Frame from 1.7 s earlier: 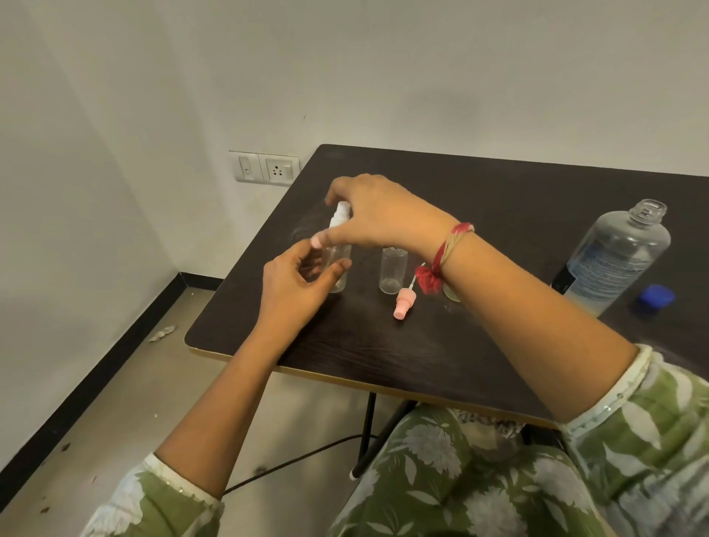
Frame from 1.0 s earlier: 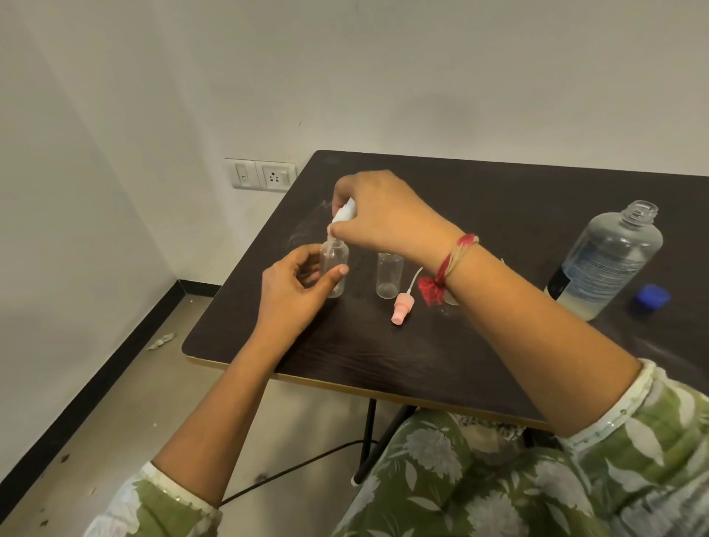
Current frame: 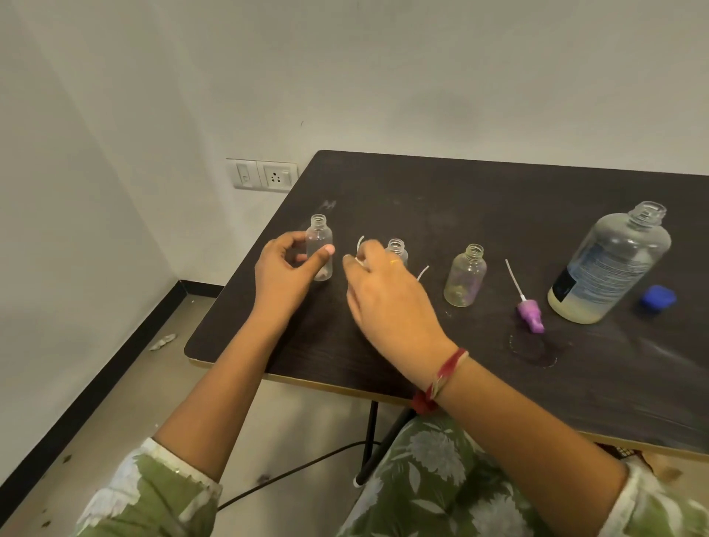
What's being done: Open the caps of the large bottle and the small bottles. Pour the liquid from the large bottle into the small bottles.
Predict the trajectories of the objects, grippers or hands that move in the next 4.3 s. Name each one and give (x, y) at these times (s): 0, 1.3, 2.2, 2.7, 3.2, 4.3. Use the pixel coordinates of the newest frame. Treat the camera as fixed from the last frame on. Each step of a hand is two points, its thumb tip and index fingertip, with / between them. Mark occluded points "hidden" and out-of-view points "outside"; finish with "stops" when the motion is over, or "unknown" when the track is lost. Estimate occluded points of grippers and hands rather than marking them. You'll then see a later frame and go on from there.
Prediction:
white spray cap with tube: (360, 261) (354, 286) (355, 292) stops
small yellowish bottle: (465, 277) (465, 277) (465, 277) (465, 277) (484, 277) (491, 273)
large bottle with blue label: (609, 264) (609, 264) (609, 264) (612, 264) (608, 265) (565, 255)
left hand: (332, 246)/(315, 235) (328, 237)/(290, 207) (507, 289)/(447, 231) (487, 279)/(451, 232) (508, 287)/(478, 254) (501, 279)/(486, 244)
right hand: (354, 294)/(354, 271) (359, 286)/(372, 282) (598, 273)/(660, 232) (561, 275)/(625, 232) (559, 281)/(613, 250) (562, 289)/(574, 231)

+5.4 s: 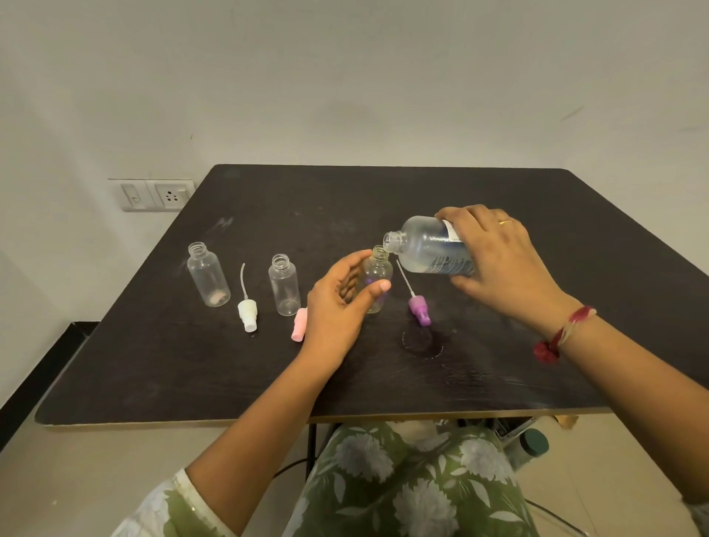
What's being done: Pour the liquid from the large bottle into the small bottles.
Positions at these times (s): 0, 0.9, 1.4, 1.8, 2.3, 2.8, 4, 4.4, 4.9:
large bottle with blue label: (441, 246) (443, 245) (444, 246) (444, 245) (444, 244) (444, 245) (442, 246) (439, 250) (454, 237)
right hand: (453, 274)/(443, 219) (458, 272)/(443, 217) (459, 271)/(444, 216) (458, 270)/(444, 215) (459, 267)/(444, 214) (463, 265)/(445, 214) (455, 272)/(441, 217) (442, 286)/(443, 228) (447, 277)/(452, 212)

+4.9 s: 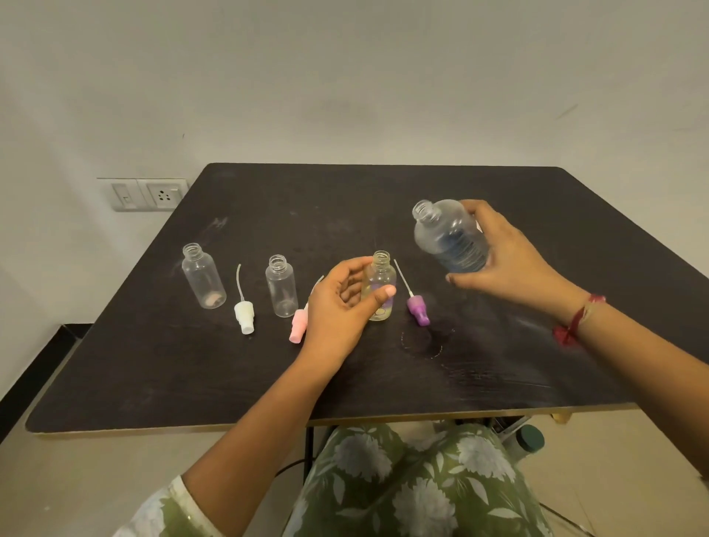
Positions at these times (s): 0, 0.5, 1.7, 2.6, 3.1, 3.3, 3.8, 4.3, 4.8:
large bottle with blue label: (452, 236) (446, 249) (445, 248) (445, 247) (446, 248) stops
right hand: (445, 276)/(450, 210) (450, 283)/(441, 223) (460, 269)/(436, 216) (461, 262)/(437, 214) (460, 263)/(437, 215) (461, 263)/(438, 215) (465, 266)/(439, 217) (463, 261)/(439, 214) (468, 261)/(441, 216)

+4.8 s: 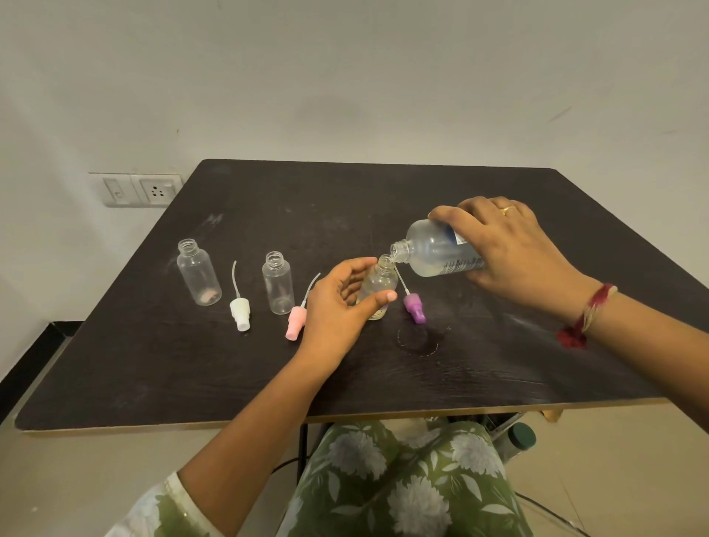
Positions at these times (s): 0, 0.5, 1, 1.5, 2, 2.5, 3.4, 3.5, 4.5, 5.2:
small yellowish bottle: (379, 288) (379, 288) (380, 288) (379, 289) (383, 289) (387, 287) (387, 277) (386, 276) (404, 271) (404, 266)
large bottle with blue label: (446, 247) (446, 247) (447, 247) (445, 254) (463, 262) (480, 261) (494, 262) (493, 264) (510, 254) (493, 258)
left hand: (392, 296)/(375, 258) (393, 296)/(376, 259) (394, 296)/(377, 259) (394, 297)/(377, 259) (394, 295)/(378, 260) (397, 292)/(381, 260) (399, 280)/(380, 252) (398, 278)/(379, 252) (417, 276)/(399, 246) (295, 269)/(257, 233)
right hand: (464, 259)/(438, 214) (463, 261)/(438, 214) (466, 260)/(439, 215) (459, 279)/(437, 223) (437, 296)/(460, 223) (450, 292)/(481, 226) (460, 286)/(499, 225) (459, 288)/(497, 229) (472, 278)/(516, 220) (458, 281)/(497, 222)

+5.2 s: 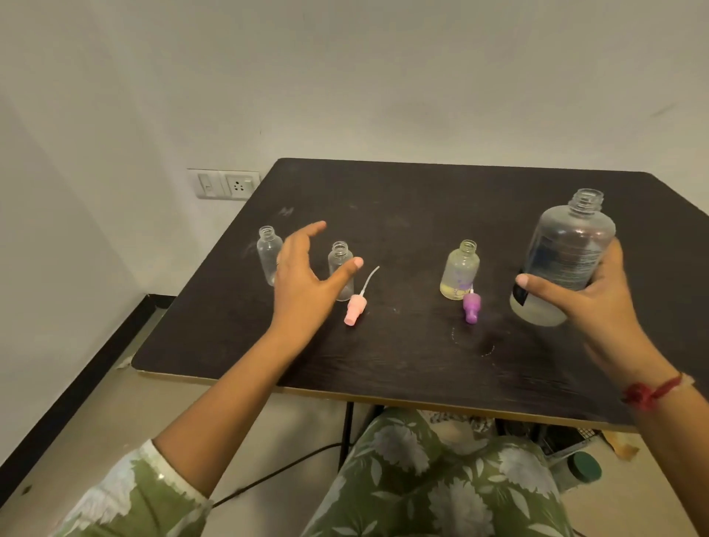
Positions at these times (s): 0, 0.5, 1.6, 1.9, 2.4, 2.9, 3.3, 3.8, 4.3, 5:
small clear bottle: (341, 269) (340, 268) (447, 301) stops
large bottle with blue label: (563, 260) (549, 262) (532, 264) (524, 267) (527, 266) stops
left hand: (358, 259)/(327, 224) (360, 257)/(346, 242) (469, 289)/(453, 266) (468, 289)/(457, 266) (476, 294)/(462, 271) (473, 296)/(458, 272) (474, 298)/(455, 273) (473, 299)/(454, 274) (472, 299)/(452, 273) (478, 300)/(453, 275)
right hand: (521, 281)/(571, 224) (505, 283)/(556, 225) (528, 298)/(535, 229) (526, 300)/(522, 233) (534, 294)/(524, 232) (533, 294)/(523, 234) (537, 292)/(526, 231) (539, 291)/(527, 230) (540, 291)/(526, 231) (546, 289)/(529, 230)

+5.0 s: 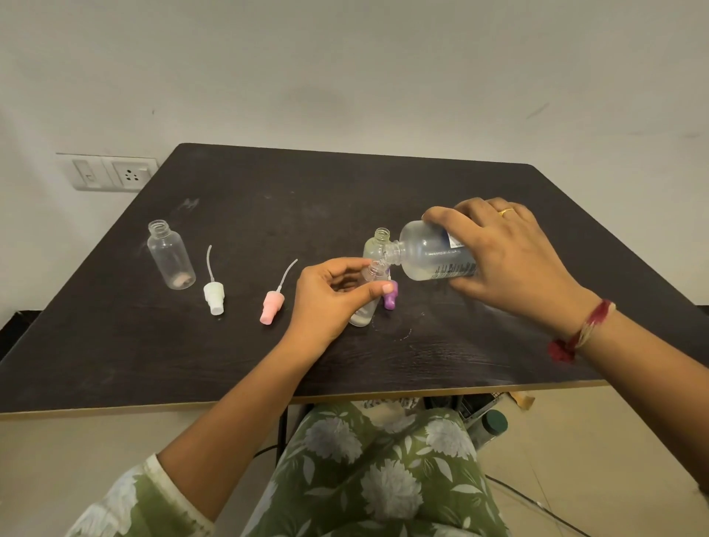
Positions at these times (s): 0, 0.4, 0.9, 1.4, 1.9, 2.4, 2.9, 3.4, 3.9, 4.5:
large bottle with blue label: (440, 249) (441, 248) (441, 248) (442, 248) (441, 252) (471, 260) (438, 247) (429, 252) stops
left hand: (393, 286)/(371, 263) (395, 287)/(372, 262) (391, 287)/(372, 262) (392, 287)/(371, 263) (386, 283)/(375, 259) (384, 279)/(373, 253) stops
right hand: (452, 271)/(434, 216) (450, 268)/(436, 215) (450, 268)/(436, 213) (452, 267)/(437, 212) (435, 290)/(440, 222) (449, 299)/(469, 234) (431, 280)/(440, 214) (430, 282)/(428, 219) (437, 277)/(425, 219) (443, 269)/(428, 214)

